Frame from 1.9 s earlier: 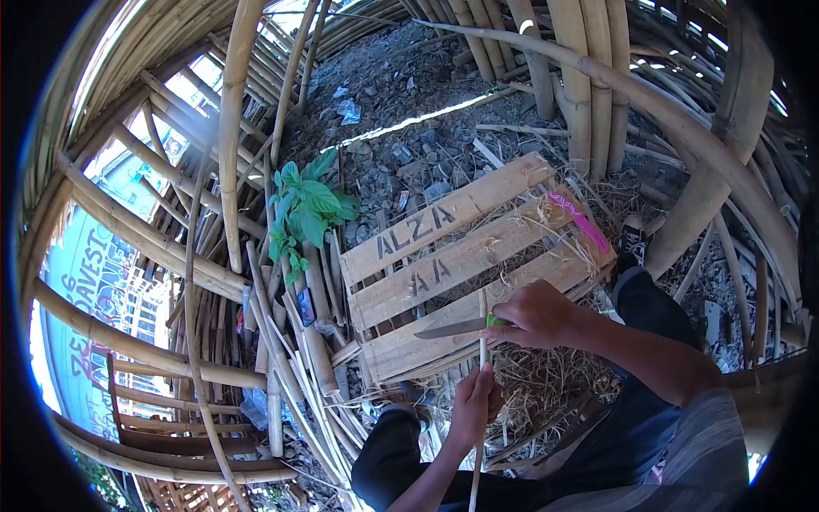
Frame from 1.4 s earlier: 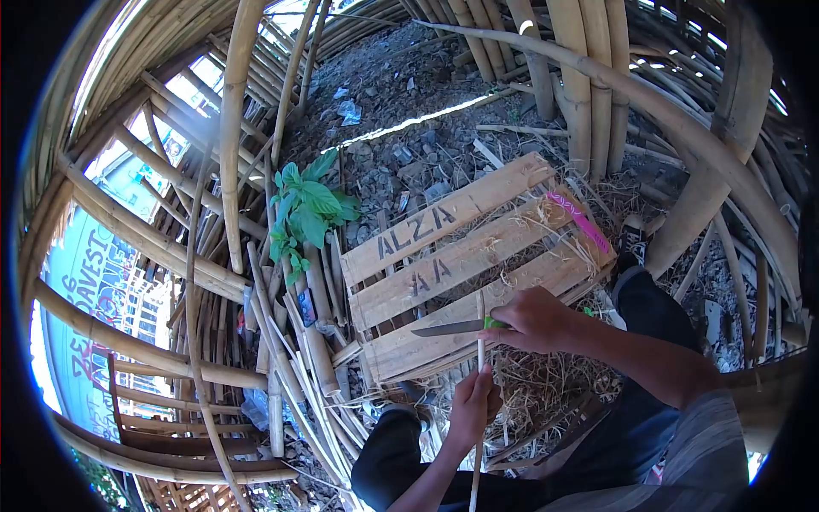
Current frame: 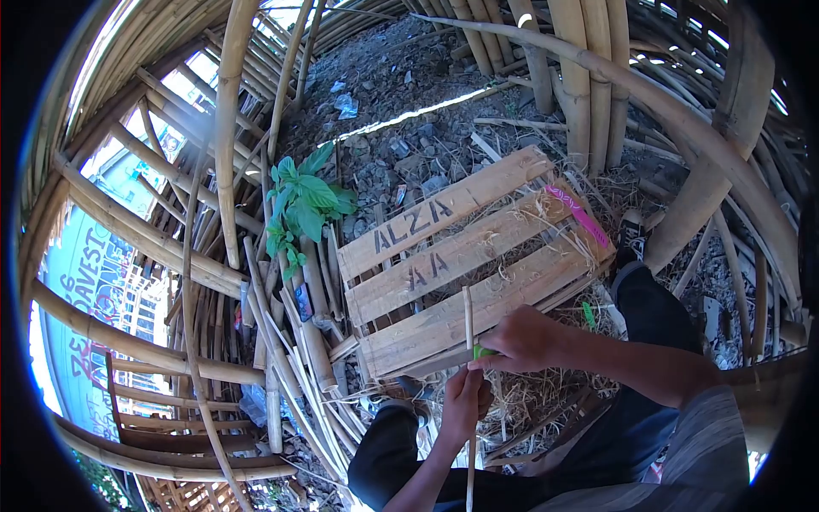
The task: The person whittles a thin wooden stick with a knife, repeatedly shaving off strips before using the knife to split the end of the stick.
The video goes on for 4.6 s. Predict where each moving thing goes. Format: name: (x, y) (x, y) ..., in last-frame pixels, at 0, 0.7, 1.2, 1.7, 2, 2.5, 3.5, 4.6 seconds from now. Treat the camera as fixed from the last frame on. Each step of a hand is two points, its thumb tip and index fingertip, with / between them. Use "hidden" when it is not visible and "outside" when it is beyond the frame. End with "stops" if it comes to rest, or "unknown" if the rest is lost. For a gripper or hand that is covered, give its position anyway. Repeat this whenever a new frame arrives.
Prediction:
green-handled knife: (462, 357) (467, 315) (463, 334) (464, 340) (465, 323) (463, 331) (464, 348) (468, 324)
right hand: (477, 365)/(492, 346) (478, 335)/(497, 320) (475, 346)/(493, 330) (477, 352)/(496, 336) (477, 339)/(498, 323) (475, 346)/(497, 329) (476, 342)/(495, 328) (479, 337)/(498, 329)

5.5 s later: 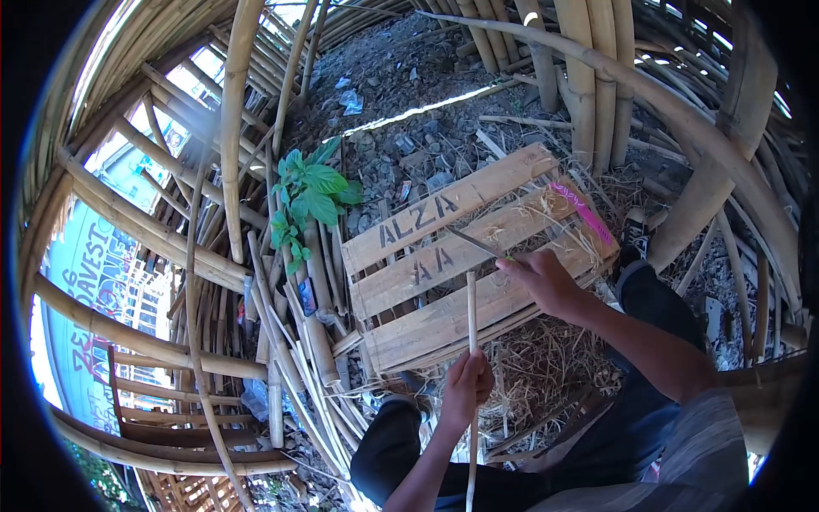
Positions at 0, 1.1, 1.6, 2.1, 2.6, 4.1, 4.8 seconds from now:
green-handled knife: (495, 252) (476, 342) (481, 286) (501, 242) (469, 343) (472, 332) (468, 345)
right hand: (501, 270)/(516, 281) (490, 345)/(510, 329) (484, 308)/(505, 304) (506, 258)/(524, 272) (482, 333)/(503, 324) (482, 338)/(502, 324) (481, 343)/(502, 331)

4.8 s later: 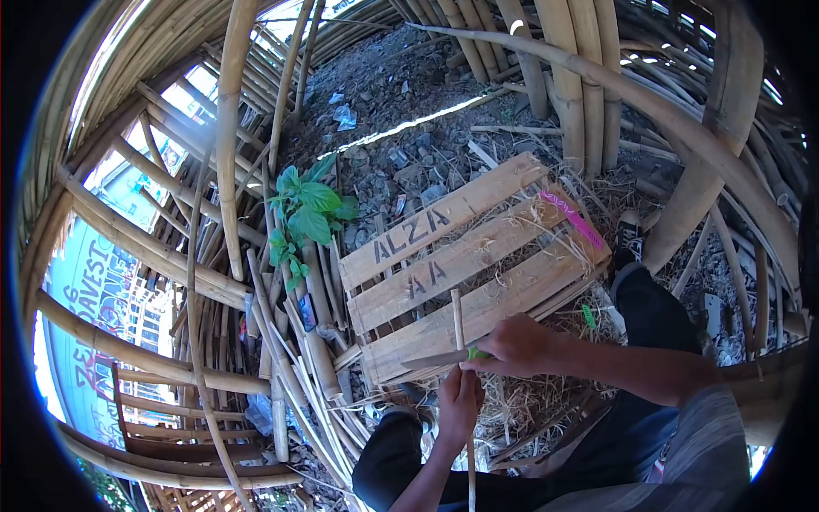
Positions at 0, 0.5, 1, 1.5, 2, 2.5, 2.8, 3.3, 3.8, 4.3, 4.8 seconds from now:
green-handled knife: (461, 356) (466, 313) (466, 300) (467, 310) (468, 331) (464, 343) (461, 307) (471, 288) (475, 281) (471, 288) (470, 291)
left hand: (467, 364)/(475, 383) (469, 368)/(473, 389) (472, 367)/(474, 384) (482, 368)/(482, 385) (468, 365)/(468, 386) (466, 361)/(466, 380) (461, 357)/(465, 375) (475, 362)/(473, 381) (485, 365)/(478, 380) stops
right hand: (473, 354)/(494, 341) (474, 334)/(495, 322) (472, 319)/(494, 312) (473, 327)/(494, 318) (476, 326)/(502, 319) (475, 352)/(491, 336) (474, 312)/(494, 302) (470, 316)/(488, 313) (477, 310)/(481, 301) stops

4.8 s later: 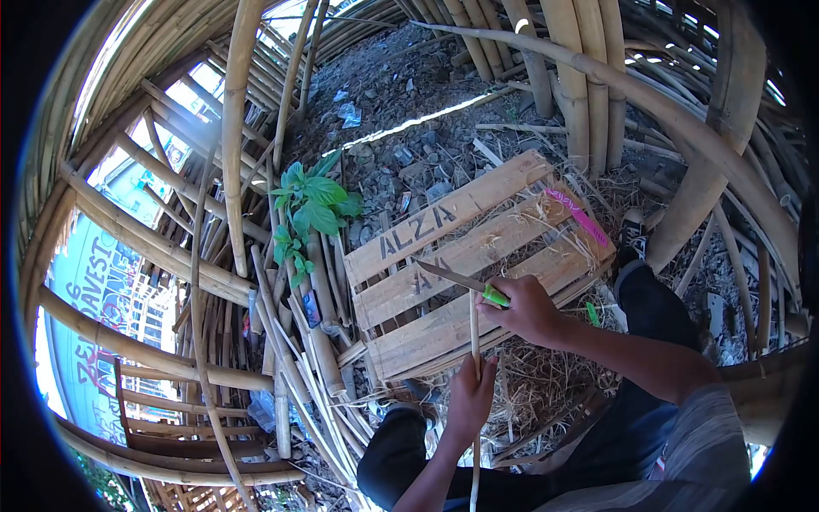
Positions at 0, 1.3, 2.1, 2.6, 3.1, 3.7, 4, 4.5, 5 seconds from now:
green-handled knife: (477, 285) (483, 270) (478, 281) (474, 286) (478, 277) (477, 280) (477, 279) (470, 314) (470, 329)
right hand: (485, 305)/(488, 297) (485, 298)/(488, 293) (481, 304)/(488, 299) (484, 309)/(491, 303) (486, 303)/(492, 301) (481, 306)/(483, 304) (477, 303)/(483, 303) (482, 328)/(495, 325) (487, 341)/(500, 332)

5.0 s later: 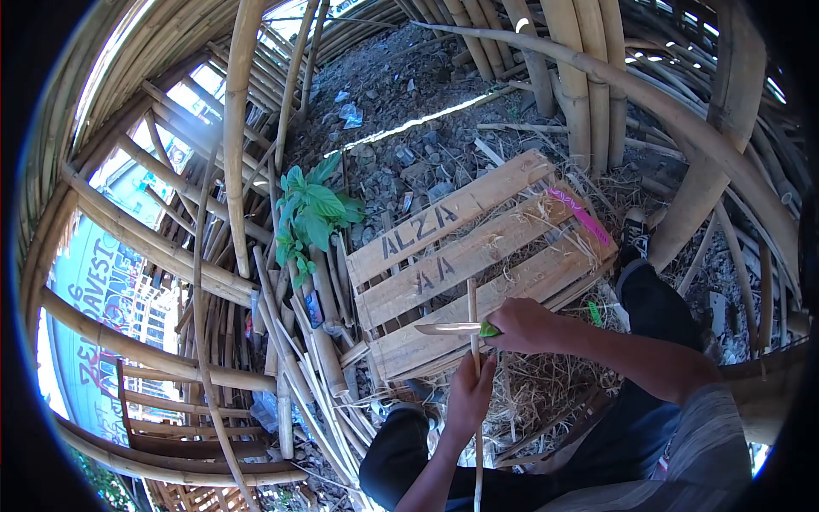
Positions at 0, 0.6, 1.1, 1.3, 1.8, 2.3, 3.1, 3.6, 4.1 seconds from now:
green-handled knife: (472, 329) (470, 347) (472, 350) (484, 294) (478, 322) (474, 318) (475, 294) (472, 328) (474, 309)
right hand: (490, 341)/(502, 331) (490, 346)/(502, 335) (493, 344)/(507, 340) (495, 309)/(508, 310) (491, 330)/(505, 328) (482, 334)/(494, 336) (482, 312)/(495, 314) (488, 334)/(500, 324) (491, 322)/(502, 315)

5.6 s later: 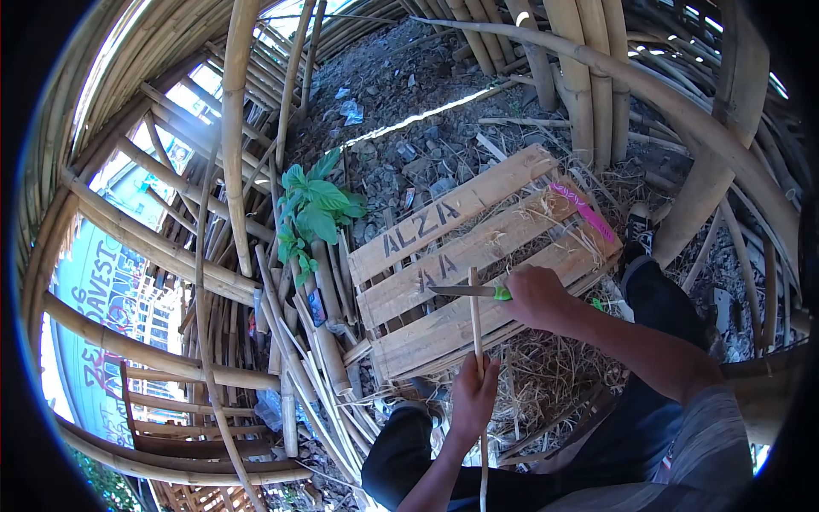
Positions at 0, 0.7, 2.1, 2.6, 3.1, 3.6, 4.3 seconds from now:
green-handled knife: (486, 292) (476, 334) (476, 338) (475, 334) (478, 319) (473, 334) (484, 302)
left hand: (493, 361)/(488, 371) (479, 358)/(486, 372) (491, 362)/(487, 374) (493, 363)/(487, 375) (493, 363)/(487, 375) (477, 357)/(481, 375) (498, 366)/(497, 382)
right hand: (503, 303)/(516, 299) (496, 334)/(509, 329) (495, 343)/(506, 336) (498, 336)/(506, 329) (497, 325)/(505, 320) (493, 328)/(507, 324) (503, 304)/(516, 300)

